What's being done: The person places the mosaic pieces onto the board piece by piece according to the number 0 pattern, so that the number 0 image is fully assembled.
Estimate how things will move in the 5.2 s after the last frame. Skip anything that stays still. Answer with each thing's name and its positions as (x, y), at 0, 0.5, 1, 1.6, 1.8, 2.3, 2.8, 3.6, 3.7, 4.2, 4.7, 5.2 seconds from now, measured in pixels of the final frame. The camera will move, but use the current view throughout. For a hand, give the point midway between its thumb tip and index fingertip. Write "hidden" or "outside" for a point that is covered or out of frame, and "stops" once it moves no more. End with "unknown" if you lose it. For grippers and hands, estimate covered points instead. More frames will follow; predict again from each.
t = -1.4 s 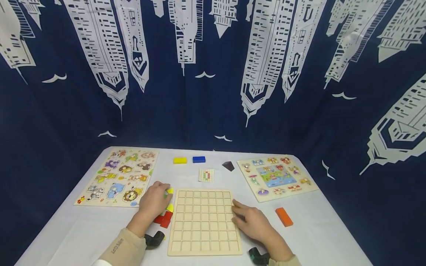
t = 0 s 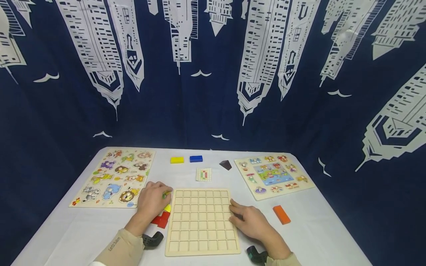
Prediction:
yellow quarter-circle tile: (168, 193) (168, 191) (179, 193) (195, 198) stops
left hand: (175, 191) (174, 190) (186, 193) (202, 197) (202, 199) (201, 202) (200, 203) (157, 202) stops

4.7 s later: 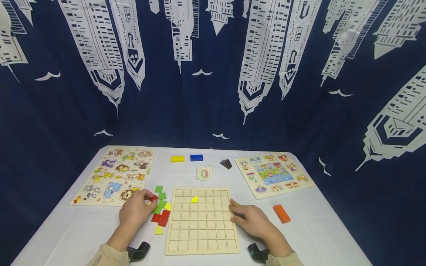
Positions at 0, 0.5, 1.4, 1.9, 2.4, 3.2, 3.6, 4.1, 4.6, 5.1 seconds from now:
red square tile: (153, 199) (154, 198) (183, 199) (202, 200) stops
left hand: (158, 202) (158, 201) (188, 202) (207, 202) (207, 201) (156, 196) (155, 207) (156, 202) stops

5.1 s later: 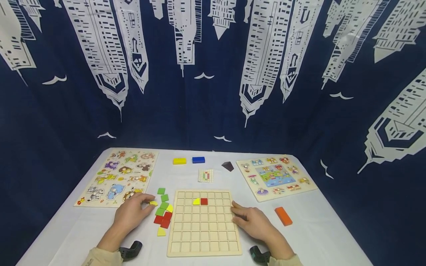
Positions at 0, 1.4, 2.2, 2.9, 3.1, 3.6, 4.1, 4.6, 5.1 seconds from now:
yellow quarter-circle tile: (153, 203) (205, 199) (213, 203) stops
left hand: (159, 203) (211, 201) (216, 204) (171, 188) (162, 187) (164, 190) stops

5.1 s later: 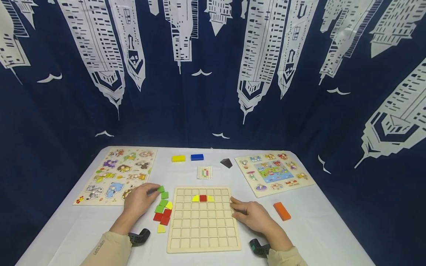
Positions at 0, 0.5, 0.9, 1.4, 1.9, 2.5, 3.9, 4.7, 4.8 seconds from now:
green square tile: (161, 189) (185, 201) (196, 209) stops
green square tile: (164, 195) (164, 195) (164, 195) (164, 195) (165, 195) (165, 196) (163, 194) (168, 193) (175, 195)
left hand: (164, 189) (189, 201) (200, 210) (199, 208) (187, 193) (170, 195) (167, 194) (173, 193) (179, 196)

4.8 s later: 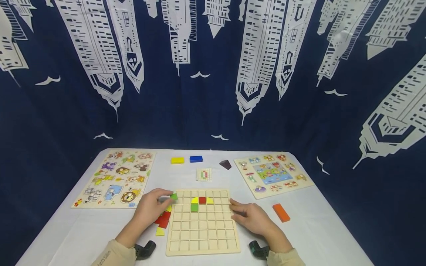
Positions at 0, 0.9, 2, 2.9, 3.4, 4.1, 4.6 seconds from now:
green square tile: (174, 197) (195, 216) stops
green square tile: (163, 205) (163, 205) (162, 202) (161, 199) (174, 201) (194, 224) (195, 224)
left hand: (178, 198) (199, 218) (167, 202) (165, 201) (178, 201) (199, 228) (199, 228)

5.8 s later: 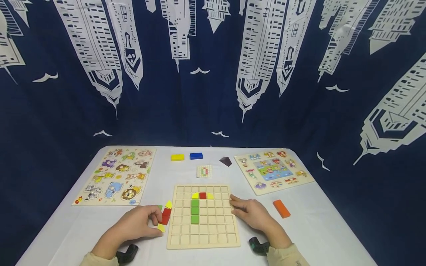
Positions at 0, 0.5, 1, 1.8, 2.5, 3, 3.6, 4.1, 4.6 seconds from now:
yellow quarter-circle tile: (161, 228) (160, 220) (160, 224) (162, 225) (188, 230) (195, 231) stops
left hand: (168, 228) (167, 223) (168, 225) (169, 226) (193, 232) (202, 233) (199, 225) (166, 202) (164, 202)

